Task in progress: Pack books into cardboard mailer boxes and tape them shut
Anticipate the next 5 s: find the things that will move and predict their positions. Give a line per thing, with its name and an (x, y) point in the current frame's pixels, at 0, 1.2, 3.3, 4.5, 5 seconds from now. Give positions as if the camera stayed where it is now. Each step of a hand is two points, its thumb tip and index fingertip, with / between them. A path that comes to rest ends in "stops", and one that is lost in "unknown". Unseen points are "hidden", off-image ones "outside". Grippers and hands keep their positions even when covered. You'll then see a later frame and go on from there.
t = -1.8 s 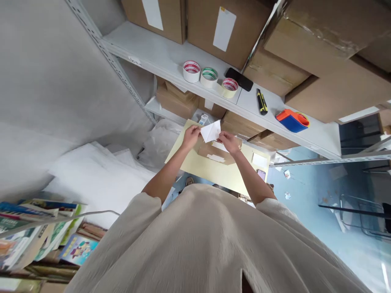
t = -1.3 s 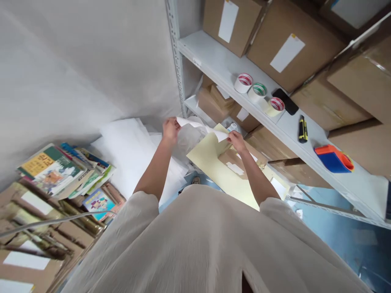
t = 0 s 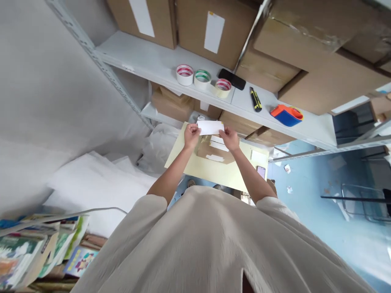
white shipping label: (210, 128) (221, 143) (317, 225) (269, 187) (264, 181)
small cardboard mailer box: (215, 147) (215, 147) (310, 223) (268, 187) (264, 181)
left hand: (201, 129)/(196, 126) (213, 144)/(217, 139) (289, 215)/(297, 204) (257, 190)/(256, 182) (253, 193)/(254, 184)
right hand: (219, 128)/(221, 133) (224, 146)/(224, 142) (314, 236)/(324, 236) (270, 190)/(276, 186) (263, 187)/(267, 185)

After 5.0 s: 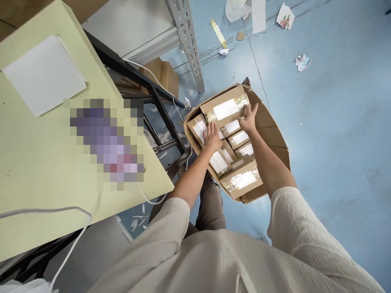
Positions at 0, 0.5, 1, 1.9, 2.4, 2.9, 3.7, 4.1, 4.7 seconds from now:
small cardboard mailer box: (225, 107) (229, 115) stops
left hand: (221, 140)/(218, 123) (228, 142)/(227, 127) (264, 157)/(277, 130) outside outside outside outside outside outside
right hand: (233, 116)/(242, 104) (243, 127)/(246, 118) unknown

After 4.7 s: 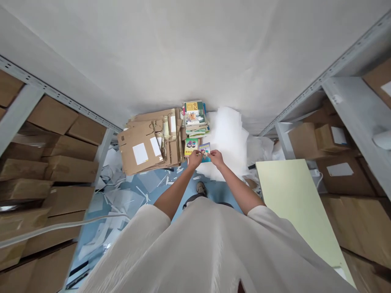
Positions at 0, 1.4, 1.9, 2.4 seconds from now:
small blue children's book: (205, 152) (301, 203) (299, 203) (296, 205)
left hand: (201, 155)/(201, 153) (288, 199)/(291, 200) (284, 200)/(288, 201) (284, 201)/(287, 202)
right hand: (206, 153)/(210, 154) (297, 212)/(296, 213) (296, 208)/(294, 208) (295, 209)/(292, 210)

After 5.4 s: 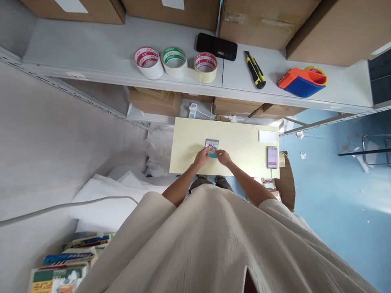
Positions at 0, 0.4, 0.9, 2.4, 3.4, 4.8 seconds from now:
small blue children's book: (211, 148) (207, 143) (190, 133) (181, 128) (185, 130) (185, 130)
orange and blue tape dispenser: (302, 81) (302, 81) (302, 81) (302, 81) (302, 95) (263, 156)
left hand: (207, 154)/(211, 150) (202, 161)/(208, 150) (191, 157)/(191, 139) (199, 148)/(191, 133) (236, 149)/(232, 136) (233, 155)/(231, 148)
right hand: (214, 155)/(213, 153) (215, 162)/(211, 151) (198, 154)/(193, 141) (228, 148)/(227, 137) (295, 105)/(296, 98) (256, 156)/(257, 156)

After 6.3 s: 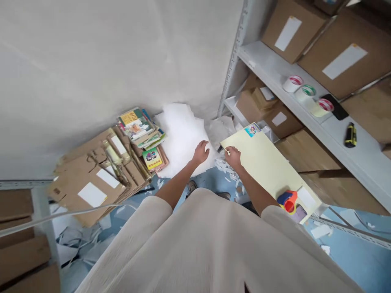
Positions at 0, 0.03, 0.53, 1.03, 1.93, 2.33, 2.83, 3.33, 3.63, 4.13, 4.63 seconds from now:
white foam wrapping sheet: (183, 137) (183, 137) (183, 137) (183, 137) (179, 136) (181, 135) (213, 136) (253, 154) (255, 159) (252, 158) (249, 157)
left hand: (207, 149)/(209, 142) (204, 149)/(206, 142) (177, 155)/(178, 148) (181, 157)/(181, 150) (180, 157)/(181, 150) (180, 150)/(182, 143) (219, 145)/(220, 139) (248, 163)/(249, 157) (248, 168)/(249, 162) (249, 162)/(251, 158) (246, 131)/(245, 127)
right hand: (226, 152)/(224, 151) (223, 151)/(221, 150) (196, 148)/(196, 146) (189, 144)/(192, 144) (185, 137)/(188, 136) (190, 130)/(193, 130) (231, 148)/(233, 148) (264, 168)/(263, 166) (268, 169)/(266, 166) (258, 171)/(256, 166) (256, 170)/(256, 165)

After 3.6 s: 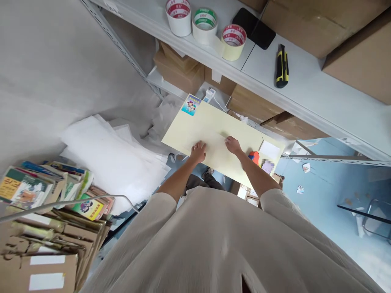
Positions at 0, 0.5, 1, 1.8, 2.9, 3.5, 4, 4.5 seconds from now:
small blue children's book: (191, 105) (191, 105) (189, 105) (193, 106) (210, 143) (208, 144) (206, 142) (209, 141)
left hand: (207, 153)/(207, 145) (204, 148)/(206, 140) (186, 113)/(184, 108) (187, 110)/(188, 110) (201, 147)/(202, 146) (200, 147)/(201, 146) (197, 147)/(199, 147) (198, 148)/(204, 146)
right hand: (227, 143)/(224, 140) (218, 151)/(216, 146) (215, 151)/(215, 144) (211, 155)/(215, 147) (222, 155)/(227, 152) (221, 152)/(222, 149) (207, 146)/(208, 142) (205, 145)/(205, 141)

